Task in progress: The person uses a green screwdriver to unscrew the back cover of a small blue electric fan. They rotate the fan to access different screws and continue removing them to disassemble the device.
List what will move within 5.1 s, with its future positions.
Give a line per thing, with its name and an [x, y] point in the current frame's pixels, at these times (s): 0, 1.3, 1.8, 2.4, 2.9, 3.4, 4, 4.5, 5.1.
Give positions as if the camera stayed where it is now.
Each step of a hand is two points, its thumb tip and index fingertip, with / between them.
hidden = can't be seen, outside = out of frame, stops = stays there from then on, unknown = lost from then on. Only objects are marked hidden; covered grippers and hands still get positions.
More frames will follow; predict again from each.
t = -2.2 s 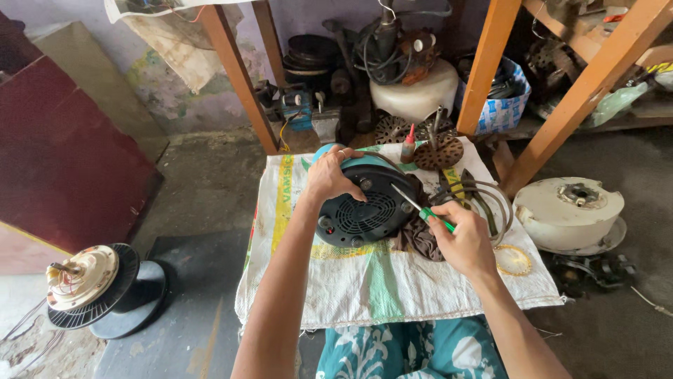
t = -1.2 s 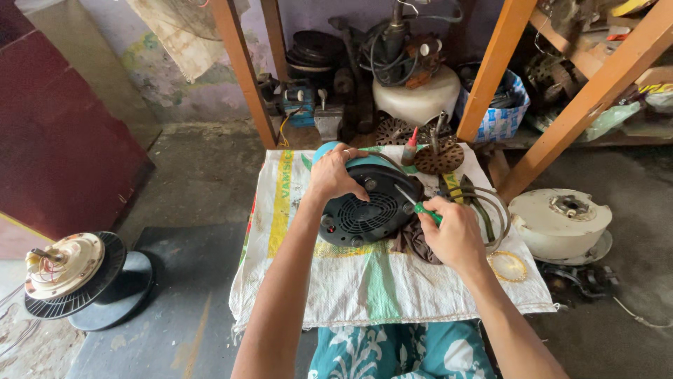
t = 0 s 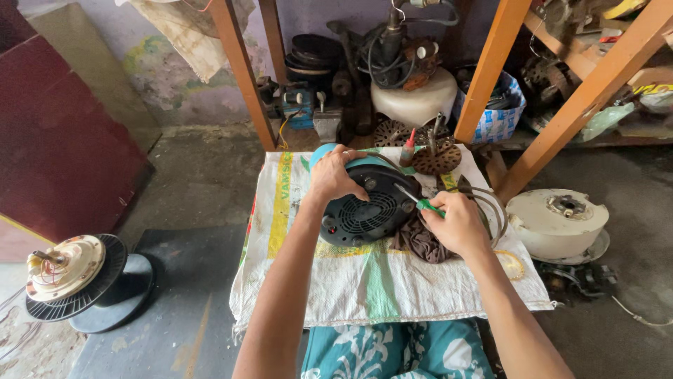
green-handled screwdriver: [423, 204] [396, 208] [403, 216] [403, 216] [402, 208] [403, 204] [402, 207] stops
left hand: [363, 201]/[364, 156] [373, 188]/[340, 150] [357, 195]/[360, 154] [360, 197]/[363, 156] stops
right hand: [424, 212]/[429, 210] [399, 222]/[407, 217] [410, 234]/[415, 212] [407, 226]/[412, 217] [407, 226]/[406, 210] [407, 216]/[408, 203] [405, 210]/[411, 212] [405, 213]/[412, 216] [407, 217]/[414, 218]

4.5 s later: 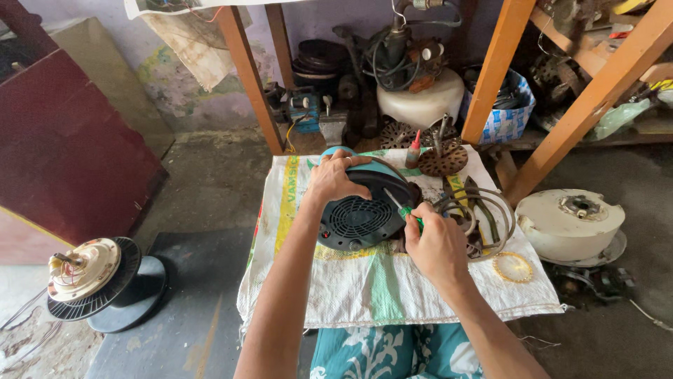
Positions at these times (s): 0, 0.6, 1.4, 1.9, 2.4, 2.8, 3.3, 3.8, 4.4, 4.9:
green-handled screwdriver: [405, 212] [406, 213] [410, 207] [413, 208] [413, 204] [416, 209] [416, 208] [416, 213] [422, 200] [418, 201]
left hand: [367, 200]/[368, 159] [367, 201]/[369, 160] [369, 201]/[370, 160] [372, 200]/[372, 160] [375, 198]/[374, 160] [388, 193]/[374, 162] [390, 192]/[403, 181] [384, 190]/[393, 186] [382, 196]/[396, 170] [379, 195]/[393, 172]
right hand: [408, 216]/[415, 219] [410, 219]/[416, 220] [414, 212]/[419, 206] [416, 214]/[420, 204] [423, 221]/[418, 202] [419, 220]/[421, 207] [418, 217]/[421, 205] [420, 227]/[427, 213] [423, 206]/[429, 200] [418, 206]/[425, 200]

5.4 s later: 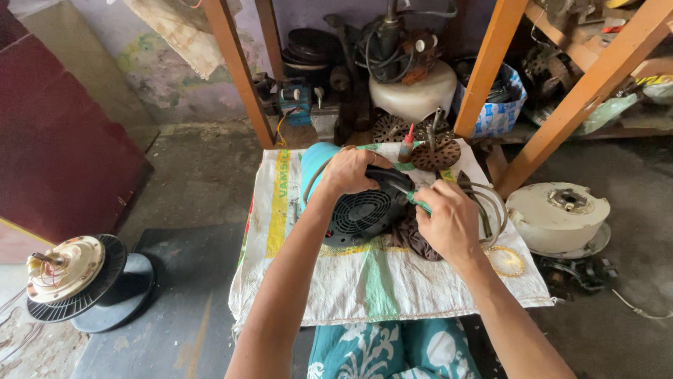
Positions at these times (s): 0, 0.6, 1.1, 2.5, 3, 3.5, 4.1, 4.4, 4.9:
green-handled screwdriver: [413, 198] [413, 201] [408, 200] [406, 197] [410, 193] [411, 200] [387, 196] [378, 199] [380, 197]
left hand: [375, 189]/[389, 167] [375, 188]/[389, 165] [373, 190]/[382, 163] [373, 188]/[379, 160] [374, 188]/[380, 162] [374, 188]/[380, 163] [374, 158]/[377, 157] [384, 149]/[384, 164] [366, 141]/[378, 155]
right hand: [417, 207]/[419, 199] [419, 209]/[418, 198] [412, 206]/[415, 197] [410, 201]/[415, 199] [411, 198]/[417, 195] [417, 208]/[421, 200] [395, 199]/[381, 208] [383, 202]/[372, 212] [382, 206]/[377, 220]

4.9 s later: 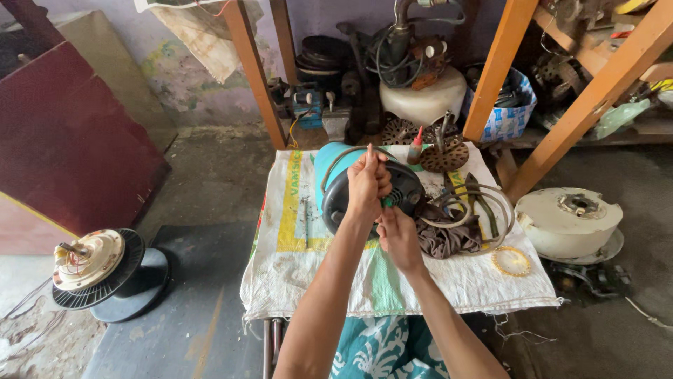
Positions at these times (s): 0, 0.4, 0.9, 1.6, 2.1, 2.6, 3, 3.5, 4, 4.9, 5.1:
green-handled screwdriver: [386, 200] [389, 231] [436, 182] [424, 195] [418, 213] [404, 210] [418, 212] [421, 212] [408, 205] [416, 200] [416, 201]
left hand: [372, 145]/[384, 159] [336, 110]/[351, 128] [400, 184]/[413, 170] [408, 211]/[446, 159] [379, 139]/[394, 138] [382, 133]/[386, 159] [395, 145]/[390, 146] [375, 191]/[375, 162] stops
right hand: [387, 208]/[383, 222] [393, 239]/[390, 256] [434, 189]/[439, 180] [422, 206]/[426, 196] [416, 224]/[419, 233] [399, 214]/[405, 226] [415, 220]/[418, 228] [424, 222]/[431, 215] [408, 212]/[417, 206] [418, 205]/[424, 200] [419, 207]/[424, 202]

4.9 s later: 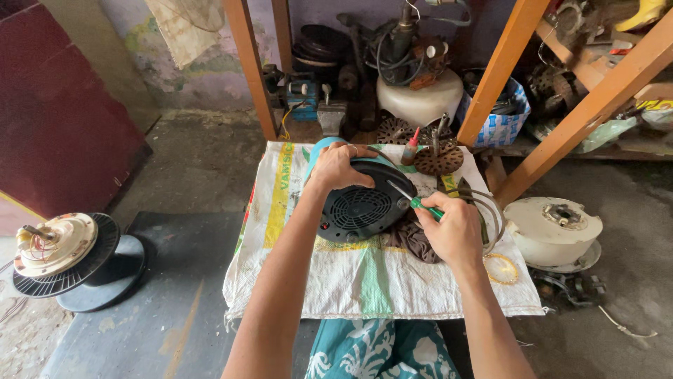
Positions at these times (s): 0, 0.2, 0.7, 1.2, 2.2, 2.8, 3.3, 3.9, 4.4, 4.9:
green-handled screwdriver: [415, 202] [415, 203] [413, 203] [414, 199] [416, 199] [412, 202] [418, 204] [412, 250] [410, 247] [405, 253]
right hand: [417, 208]/[423, 203] [418, 210]/[424, 205] [414, 207]/[422, 206] [417, 205]/[423, 203] [419, 208]/[424, 200] [416, 211]/[419, 204] [424, 217]/[429, 207] [415, 257]/[419, 251] [412, 251]/[415, 248] [405, 259]/[409, 251]

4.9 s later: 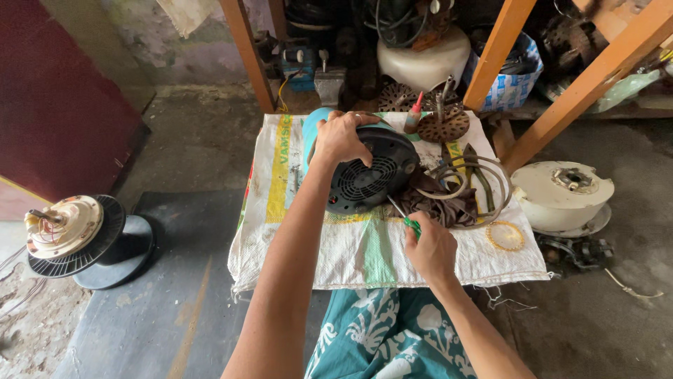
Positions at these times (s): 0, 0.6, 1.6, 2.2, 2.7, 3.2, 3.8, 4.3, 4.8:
green-handled screwdriver: [407, 221] [409, 218] [411, 216] [413, 216] [400, 219] [409, 214] [464, 182] [438, 168] [400, 199]
right hand: [408, 227]/[411, 219] [410, 226]/[413, 216] [413, 223]/[413, 217] [420, 220]/[419, 214] [404, 231]/[408, 224] [412, 224]/[415, 216] [456, 196]/[457, 184] [425, 181]/[424, 174] [414, 210]/[410, 198]

